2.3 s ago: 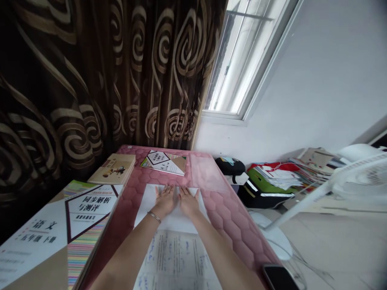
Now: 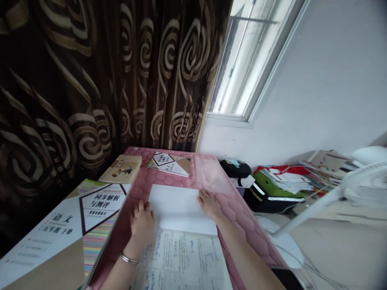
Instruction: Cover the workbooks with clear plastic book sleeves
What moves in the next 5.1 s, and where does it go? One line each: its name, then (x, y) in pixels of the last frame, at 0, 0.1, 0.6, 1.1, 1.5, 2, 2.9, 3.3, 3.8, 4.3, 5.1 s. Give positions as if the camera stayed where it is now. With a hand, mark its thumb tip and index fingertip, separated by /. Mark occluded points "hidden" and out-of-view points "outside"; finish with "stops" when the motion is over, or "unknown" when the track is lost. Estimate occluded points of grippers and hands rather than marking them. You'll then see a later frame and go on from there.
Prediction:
left hand: (148, 211)/(148, 203) (155, 210)/(157, 201) (211, 218)/(208, 210) (199, 207)/(198, 198) (176, 197)/(178, 188) (161, 191)/(158, 183) (168, 193)/(163, 184) (173, 204)/(172, 196) (170, 214)/(167, 201) (170, 225)/(170, 210) unknown
right hand: (198, 198)/(198, 192) (200, 199)/(199, 192) (207, 201)/(210, 198) (208, 193)/(211, 194) (175, 192)/(175, 187) (197, 196)/(200, 191) (194, 195)/(196, 190) (194, 198)/(195, 191) (194, 222)/(196, 211) (194, 224)/(195, 211) (180, 198)/(180, 190)

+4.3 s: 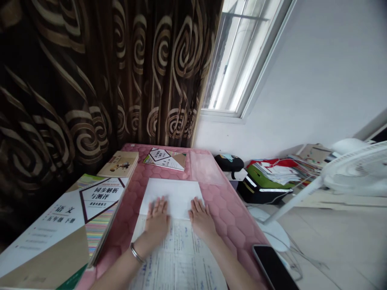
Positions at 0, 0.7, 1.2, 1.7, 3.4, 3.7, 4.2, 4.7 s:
blue and white math workbook in clear sleeve: (174, 220) (174, 221) (175, 222) (178, 227) (168, 229) (167, 227) (169, 226) (168, 224)
right hand: (188, 212)/(189, 201) (176, 190)/(176, 184) (172, 188)/(174, 178) (197, 190)/(199, 191) (176, 219)/(175, 208) (169, 228)/(168, 214) (142, 209)/(144, 196) (171, 232)/(171, 215)

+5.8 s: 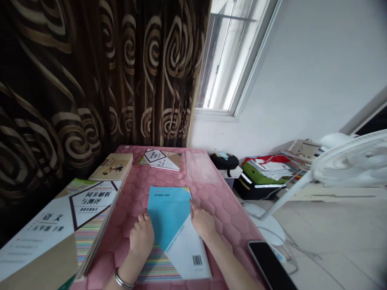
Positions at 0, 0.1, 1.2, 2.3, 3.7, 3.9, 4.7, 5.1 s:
left hand: (143, 221)/(145, 216) (143, 221)/(145, 215) (167, 199)/(167, 190) (163, 199)/(164, 189) (178, 250)/(181, 230) (177, 258)/(179, 235) (163, 259)/(167, 236) (165, 261)/(167, 236)
right hand: (193, 208)/(191, 201) (194, 209)/(191, 201) (171, 199)/(172, 190) (181, 197)/(184, 189) (181, 240)/(182, 224) (180, 241)/(182, 223) (180, 211)/(183, 199) (147, 210)/(147, 198)

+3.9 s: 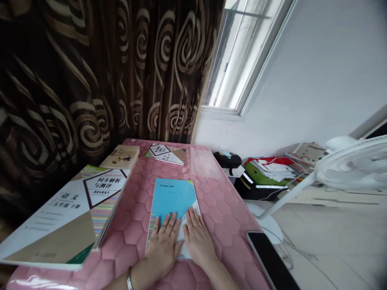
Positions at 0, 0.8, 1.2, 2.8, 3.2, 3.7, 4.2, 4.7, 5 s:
blue and white math workbook in clear sleeve: (175, 213) (177, 214) (176, 216) (165, 205) (174, 205) (176, 206) stops
left hand: (180, 240)/(182, 221) (168, 240)/(172, 221) (169, 242)/(172, 221) (168, 196)/(166, 197) (194, 206)/(191, 211) (166, 206)/(166, 195) (166, 206)/(166, 195) (180, 191)/(178, 183) (174, 184)/(171, 176)
right hand: (183, 226)/(186, 211) (184, 201)/(186, 190) (153, 197)/(153, 187) (171, 174)/(165, 184) unknown

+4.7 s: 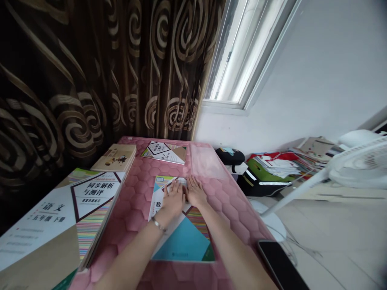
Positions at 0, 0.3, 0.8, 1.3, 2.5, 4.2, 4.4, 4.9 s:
blue and white math workbook in clear sleeve: (178, 213) (174, 213) (174, 213) (176, 213) (175, 206) (177, 207) (176, 206) (179, 199)
left hand: (180, 194)/(178, 185) (173, 186)/(170, 177) (168, 186)/(165, 176) (153, 201)/(152, 193) (148, 200)/(150, 196) (149, 201)/(151, 196) (149, 200)/(151, 195) (156, 199)/(158, 191)
right hand: (184, 185)/(187, 178) (184, 185)/(187, 178) (171, 205)/(174, 193) (187, 217)/(189, 204) (211, 187)/(208, 181) (198, 193)/(198, 193) (198, 201)/(201, 196) (199, 198)/(198, 192)

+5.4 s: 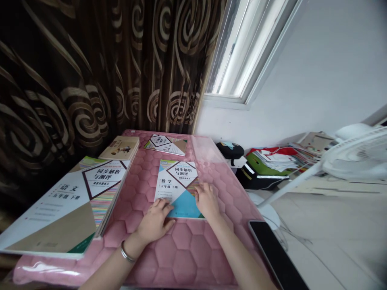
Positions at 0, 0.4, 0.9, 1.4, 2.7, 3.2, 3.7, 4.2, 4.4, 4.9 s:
left hand: (172, 219)/(175, 208) (159, 203)/(161, 200) (151, 207)/(156, 203) (171, 220)/(176, 213) (171, 217)/(174, 209) (153, 207)/(159, 201) (147, 202)/(154, 196) (148, 191)/(144, 182) (150, 183)/(151, 177) (178, 201)/(179, 198)
right hand: (196, 192)/(193, 188) (210, 205)/(205, 201) (207, 220)/(202, 212) (180, 220)/(178, 211) (180, 218)/(182, 213) (194, 200)/(193, 203) (187, 167)/(187, 164) (202, 186)/(208, 183) (206, 190)/(210, 190) (206, 190)/(211, 193)

